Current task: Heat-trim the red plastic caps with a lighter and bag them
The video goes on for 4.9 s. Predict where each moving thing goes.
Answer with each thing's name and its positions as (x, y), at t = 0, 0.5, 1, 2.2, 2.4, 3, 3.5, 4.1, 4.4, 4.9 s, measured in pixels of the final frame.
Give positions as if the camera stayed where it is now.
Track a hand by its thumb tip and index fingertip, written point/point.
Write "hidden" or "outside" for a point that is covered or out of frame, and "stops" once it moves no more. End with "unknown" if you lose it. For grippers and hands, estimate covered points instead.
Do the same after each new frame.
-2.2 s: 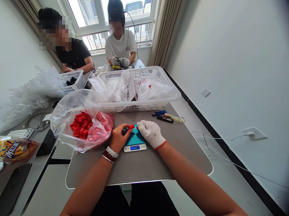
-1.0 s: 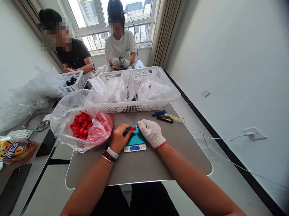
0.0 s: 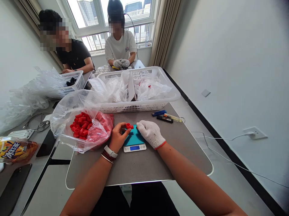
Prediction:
left hand: (131, 129)/(129, 125) (132, 130)/(128, 127) (133, 131)/(129, 128) (131, 129)/(128, 126) (131, 129)/(129, 126) (129, 127)/(126, 125) (128, 127)/(125, 124) (128, 126)/(125, 124) (129, 127)/(128, 127) (131, 130)/(127, 131)
right hand: (137, 123)/(141, 131) (137, 122)/(141, 130) (137, 122)/(141, 130) (137, 123)/(141, 131) (142, 117)/(142, 125) (142, 120)/(141, 119) (133, 124)/(132, 123) (132, 128)/(131, 128) (131, 130)/(130, 129) (132, 131)/(130, 132)

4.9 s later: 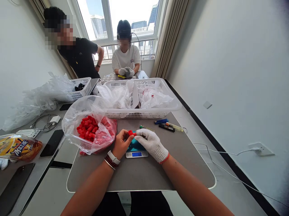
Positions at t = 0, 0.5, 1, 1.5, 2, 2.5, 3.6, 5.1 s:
left hand: (135, 135)/(131, 136) (135, 136)/(132, 136) (133, 135)/(134, 132) (132, 133)/(133, 135) (133, 134)/(132, 139) (131, 132)/(130, 142) (131, 135)/(137, 134) (134, 134)/(135, 135)

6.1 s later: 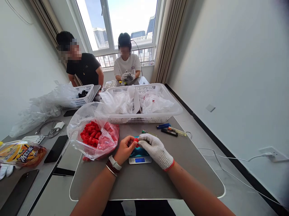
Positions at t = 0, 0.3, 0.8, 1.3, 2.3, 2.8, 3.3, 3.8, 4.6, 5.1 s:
left hand: (138, 140)/(136, 144) (134, 138)/(133, 139) (136, 139)/(133, 143) (135, 139)/(133, 144) (133, 137)/(132, 147) (131, 137)/(138, 133) (139, 143)/(139, 139) (138, 142)/(139, 139) (135, 138)/(135, 150) (136, 140)/(137, 146)
right hand: (140, 141)/(138, 141) (139, 142)/(137, 141) (138, 142)/(136, 145) (137, 144)/(134, 144) (136, 146)/(134, 146) (140, 140)/(138, 143) (140, 141)/(138, 144) (139, 143)/(136, 144) stops

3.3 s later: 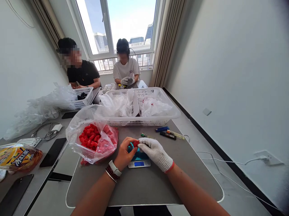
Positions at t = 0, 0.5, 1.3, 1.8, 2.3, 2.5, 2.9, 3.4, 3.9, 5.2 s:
red plastic cap: (136, 143) (136, 143) (135, 146) (135, 145) (136, 145) (135, 146) (134, 150) (135, 148) (135, 148) (137, 146)
left hand: (138, 147)/(138, 142) (137, 145)/(138, 142) (134, 142)/(134, 153) (136, 143)/(136, 149) (137, 144)/(137, 148) (136, 143)/(135, 149) (135, 142)/(132, 153) (135, 143)/(134, 152) (135, 143)/(136, 150) (138, 146)/(139, 147)
right hand: (139, 144)/(137, 147) (139, 146)/(135, 147) (138, 147)/(134, 147) (137, 147)/(135, 148) (137, 147)/(136, 150) (137, 148)/(135, 149) (137, 149)/(135, 151) (137, 148)/(136, 149) (135, 151)/(135, 147) (140, 147)/(140, 149)

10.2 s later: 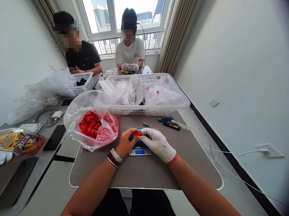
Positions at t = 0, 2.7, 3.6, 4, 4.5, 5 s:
red plastic cap: (137, 133) (129, 133) (123, 149) (130, 165) (126, 155) (124, 154)
small clear plastic bag: hidden (121, 89) (140, 151) (144, 157) (140, 164) (140, 157)
left hand: (141, 135)/(140, 133) (130, 135)/(131, 130) (127, 153)/(123, 144) (134, 168)/(130, 161) (130, 156)/(127, 154) (129, 157)/(129, 143)
right hand: (139, 136)/(137, 137) (123, 79)/(127, 81) (156, 137)/(162, 155) (167, 142)/(159, 143) (161, 160)/(150, 143) (162, 157)/(151, 141)

